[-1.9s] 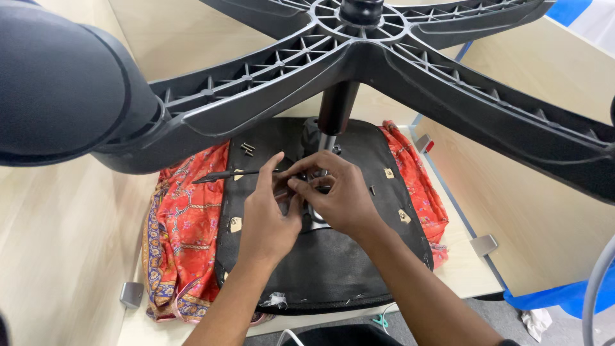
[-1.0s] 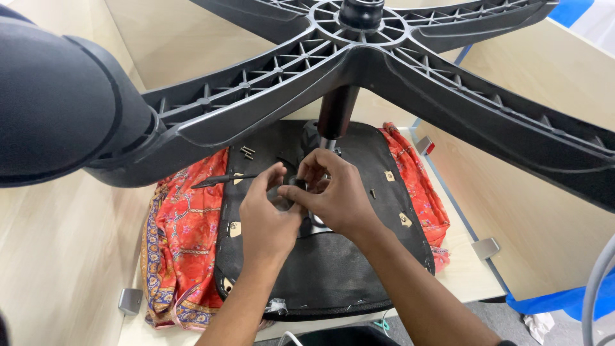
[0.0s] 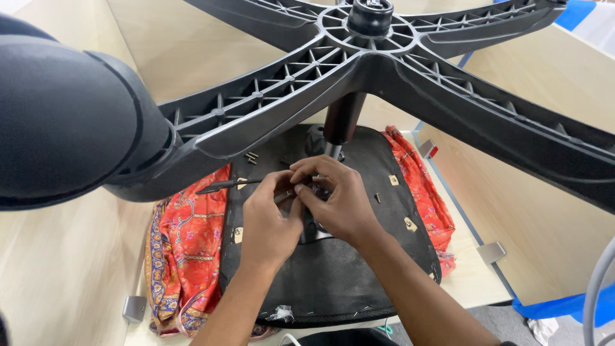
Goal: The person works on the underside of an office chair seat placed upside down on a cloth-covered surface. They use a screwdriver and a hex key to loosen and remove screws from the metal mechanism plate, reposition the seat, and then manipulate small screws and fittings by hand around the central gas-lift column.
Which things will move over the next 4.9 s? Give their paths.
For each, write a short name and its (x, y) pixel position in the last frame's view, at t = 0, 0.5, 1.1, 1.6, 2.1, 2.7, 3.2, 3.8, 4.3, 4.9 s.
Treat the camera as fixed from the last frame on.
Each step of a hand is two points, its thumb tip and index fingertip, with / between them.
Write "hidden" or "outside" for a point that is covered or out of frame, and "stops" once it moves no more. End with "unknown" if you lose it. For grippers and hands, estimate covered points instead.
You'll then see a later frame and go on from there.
left hand: (303, 192)/(298, 173) (305, 198)/(284, 159) (306, 201)/(295, 182) (304, 204)/(292, 185) (304, 203)/(301, 176) (303, 203)/(297, 184) (303, 206)/(297, 184) (300, 208)/(293, 182) (306, 202)/(289, 178) (309, 206)/(286, 166)
right hand: (296, 188)/(296, 180) (293, 190)/(286, 176) (291, 196)/(307, 185) (288, 197)/(302, 185) (291, 194)/(296, 184) (288, 200)/(307, 185) (289, 197)/(297, 181) (290, 196)/(291, 184) (291, 196)/(304, 190) (295, 192)/(300, 179)

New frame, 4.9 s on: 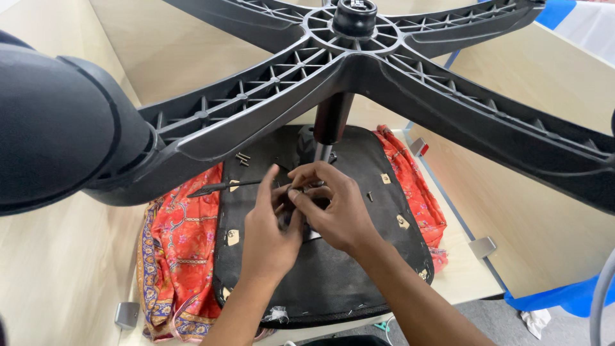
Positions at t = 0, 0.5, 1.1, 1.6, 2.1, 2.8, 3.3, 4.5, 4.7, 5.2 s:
black-handled screwdriver: (293, 196) (292, 192) (298, 193) (307, 196) (308, 194) (303, 202) (293, 214) (291, 204) (295, 200) (302, 201)
left hand: (304, 208)/(280, 168) (300, 200)/(276, 159) (303, 203)/(288, 185) (306, 208)/(294, 192) (309, 204)/(292, 187) (305, 210)/(293, 191) (301, 222)/(269, 166) (297, 206)/(282, 186) (300, 211)/(288, 190) (303, 213)/(291, 191)
right hand: (289, 194)/(295, 182) (292, 197)/(289, 179) (290, 200)/(300, 185) (291, 200)/(309, 190) (293, 195)/(309, 188) (298, 200)/(300, 188) (288, 212)/(292, 198) (286, 205)/(292, 191) (284, 203)/(294, 191) (289, 205)/(300, 192)

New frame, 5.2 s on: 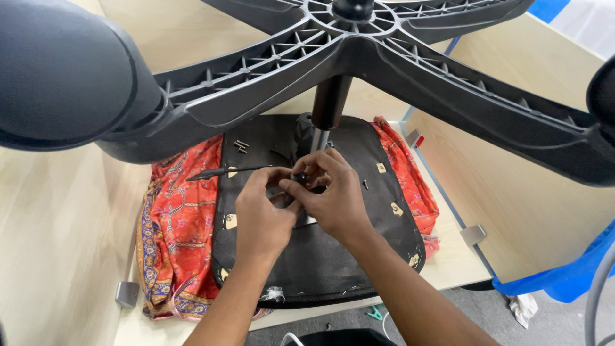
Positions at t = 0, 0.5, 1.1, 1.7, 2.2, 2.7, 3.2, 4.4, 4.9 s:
left hand: (300, 194)/(287, 172) (298, 187)/(288, 173) (300, 191)/(280, 145) (293, 183)/(282, 164) (291, 185)/(279, 171) (295, 184)/(290, 157) (302, 188)/(286, 170) (302, 194)/(289, 168) (302, 188)/(292, 167)
right hand: (286, 185)/(297, 173) (291, 177)/(304, 168) (283, 174)/(286, 166) (278, 177)/(298, 168) (274, 187)/(294, 173) (291, 177)/(285, 162) (286, 182)/(300, 169) stops

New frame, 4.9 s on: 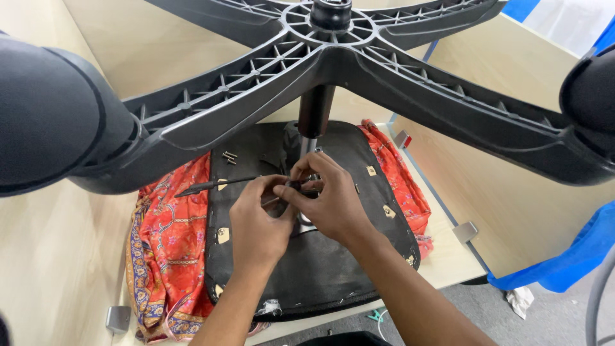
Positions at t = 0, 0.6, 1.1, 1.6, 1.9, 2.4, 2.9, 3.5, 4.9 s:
black-handled screwdriver: (292, 188) (287, 190) (281, 190) (279, 193) (275, 196) (280, 191) stops
left hand: (294, 198)/(283, 178) (291, 195)/(272, 156) (286, 194)/(276, 166) (290, 201)/(269, 166) (283, 198)/(256, 155) (286, 202)/(272, 176) (285, 195)/(271, 177) (288, 198)/(274, 174) (284, 197)/(259, 154)
right hand: (281, 191)/(295, 179) (279, 190)/(281, 175) (278, 189)/(280, 175) (274, 197)/(282, 181) (270, 194)/(271, 183) (268, 195)/(280, 182) (271, 193)/(278, 181) (271, 194)/(283, 179) (273, 185)/(270, 174)

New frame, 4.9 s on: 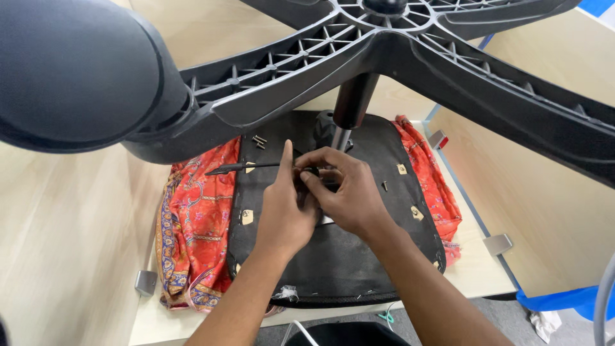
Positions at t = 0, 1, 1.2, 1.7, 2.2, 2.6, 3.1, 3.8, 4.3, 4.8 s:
black-handled screwdriver: (307, 183) (305, 182) (304, 177) (302, 181) (305, 178) (305, 178) (311, 182) (285, 185) (252, 223) (280, 240)
left hand: (311, 190)/(289, 144) (313, 193)/(294, 163) (309, 190)/(302, 167) (311, 186)/(291, 152) (312, 188)/(292, 165) (309, 189)/(294, 161) (313, 196)/(304, 177) (299, 188)/(290, 160) (240, 200)/(236, 190) (251, 225)/(253, 221)
right hand: (302, 177)/(300, 165) (295, 183)/(312, 175) (299, 175)/(308, 169) (300, 178)/(300, 166) (299, 179)/(305, 165) (296, 186)/(309, 169) (297, 188)/(315, 174) (318, 176)/(322, 179) (320, 219)/(324, 221) (298, 277)/(298, 257)

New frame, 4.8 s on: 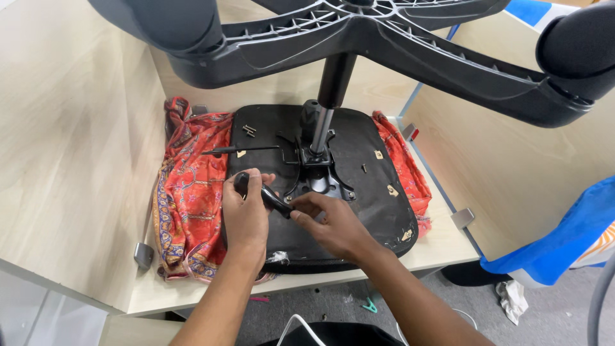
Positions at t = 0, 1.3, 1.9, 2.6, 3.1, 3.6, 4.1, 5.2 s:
black-handled screwdriver: (276, 202) (456, 163) (437, 171) (433, 168) stops
black office chair seat with wheeled base: (315, 163) (315, 163) (315, 163) (315, 163) (315, 163) (305, 162) (309, 161) (296, 166)
left hand: (255, 174)/(255, 175) (359, 185)/(344, 183) (358, 192)/(348, 189) (361, 184)/(355, 183) (324, 209)/(312, 213) (323, 218)/(299, 225) (344, 190)/(323, 191) (333, 177)/(322, 178)
right hand: (294, 216)/(293, 204) (405, 173)/(408, 173) (379, 171)/(385, 173) (374, 176)/(378, 173) (397, 173)/(397, 183) (379, 178)/(381, 192) (378, 202)/(389, 215) (366, 143)/(368, 131)

